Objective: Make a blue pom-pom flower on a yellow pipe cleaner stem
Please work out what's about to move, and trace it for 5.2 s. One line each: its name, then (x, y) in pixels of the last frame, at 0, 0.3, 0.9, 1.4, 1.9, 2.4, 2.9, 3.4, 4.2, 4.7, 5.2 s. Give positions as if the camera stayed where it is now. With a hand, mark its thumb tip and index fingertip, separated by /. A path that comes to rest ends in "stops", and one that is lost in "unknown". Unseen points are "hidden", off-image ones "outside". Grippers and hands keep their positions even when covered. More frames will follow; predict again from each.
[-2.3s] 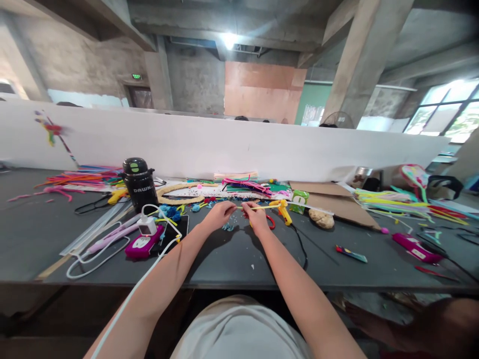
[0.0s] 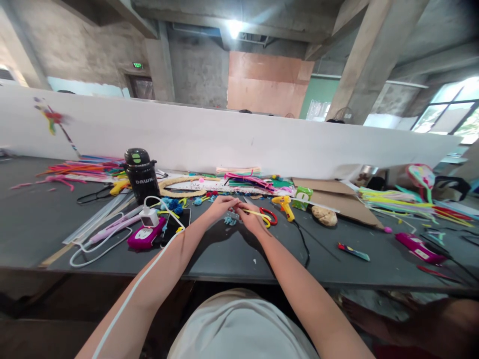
yellow pipe cleaner: (249, 211) (249, 209) (252, 203) (252, 202) (249, 201) (249, 206) (250, 207) (252, 207) (248, 199) stops
right hand: (236, 209)/(232, 209) (237, 206)/(235, 207) (243, 200)/(241, 201) (245, 199)/(241, 200) (248, 199)/(243, 199) (241, 203)/(239, 203) (239, 206)/(237, 205) (240, 204)/(237, 204) (245, 198)/(242, 202) (246, 198)/(244, 200) (242, 202)/(240, 203)

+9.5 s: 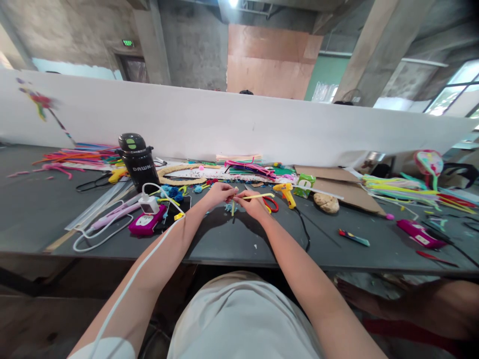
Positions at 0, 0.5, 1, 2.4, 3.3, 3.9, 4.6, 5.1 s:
yellow pipe cleaner: (248, 197) (249, 191) (248, 192) (244, 191) (242, 186) stops
right hand: (234, 198)/(236, 201) (239, 192)/(241, 196) (238, 193)/(239, 195) stops

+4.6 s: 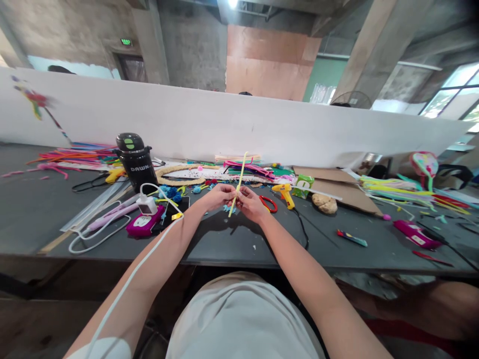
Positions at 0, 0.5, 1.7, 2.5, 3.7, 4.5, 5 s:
yellow pipe cleaner: (239, 184) (239, 185) (247, 188) (246, 188) (247, 188) (252, 185) (254, 193)
right hand: (238, 193)/(239, 193) (238, 193)/(239, 192) (241, 189)/(241, 194) (240, 192)/(239, 194) (241, 191)/(241, 194) (252, 182)/(252, 188) (245, 187)/(245, 189)

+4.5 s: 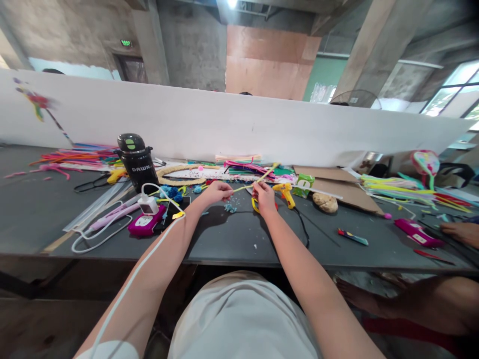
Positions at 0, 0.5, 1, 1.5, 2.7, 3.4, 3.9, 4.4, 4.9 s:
yellow pipe cleaner: (252, 184) (255, 193) (254, 189) (251, 191) (253, 186) (254, 191) (256, 192) (254, 191) (252, 195)
right hand: (253, 182)/(253, 187) (246, 187)/(246, 189) (241, 191)/(243, 195) (238, 196)/(237, 198) (240, 192)/(236, 192) (238, 196)/(237, 197) (238, 195)/(235, 195) (239, 192)/(237, 193) (235, 198)/(234, 198)

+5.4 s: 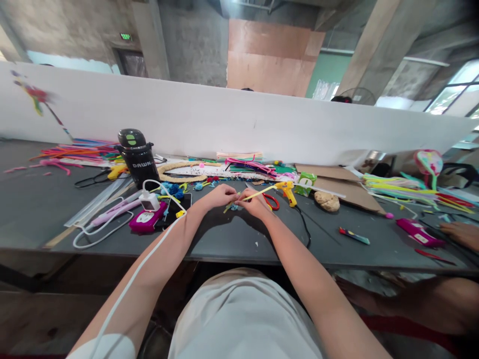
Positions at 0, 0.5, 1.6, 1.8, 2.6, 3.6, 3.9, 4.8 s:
yellow pipe cleaner: (252, 195) (243, 189) (249, 185) (250, 185) stops
left hand: (241, 198)/(234, 204) (241, 197)/(235, 204) (240, 190)/(236, 196) (240, 190)/(234, 197) (240, 191)/(233, 198) (241, 194)/(235, 201) (244, 195)/(241, 199) (245, 191)/(243, 195)
right hand: (235, 202)/(239, 203) (236, 201)/(239, 197) (243, 189)/(242, 187) (243, 190)/(241, 187) (242, 190)/(239, 190) (242, 188)/(246, 200) (244, 187)/(246, 198) (245, 185)/(250, 196)

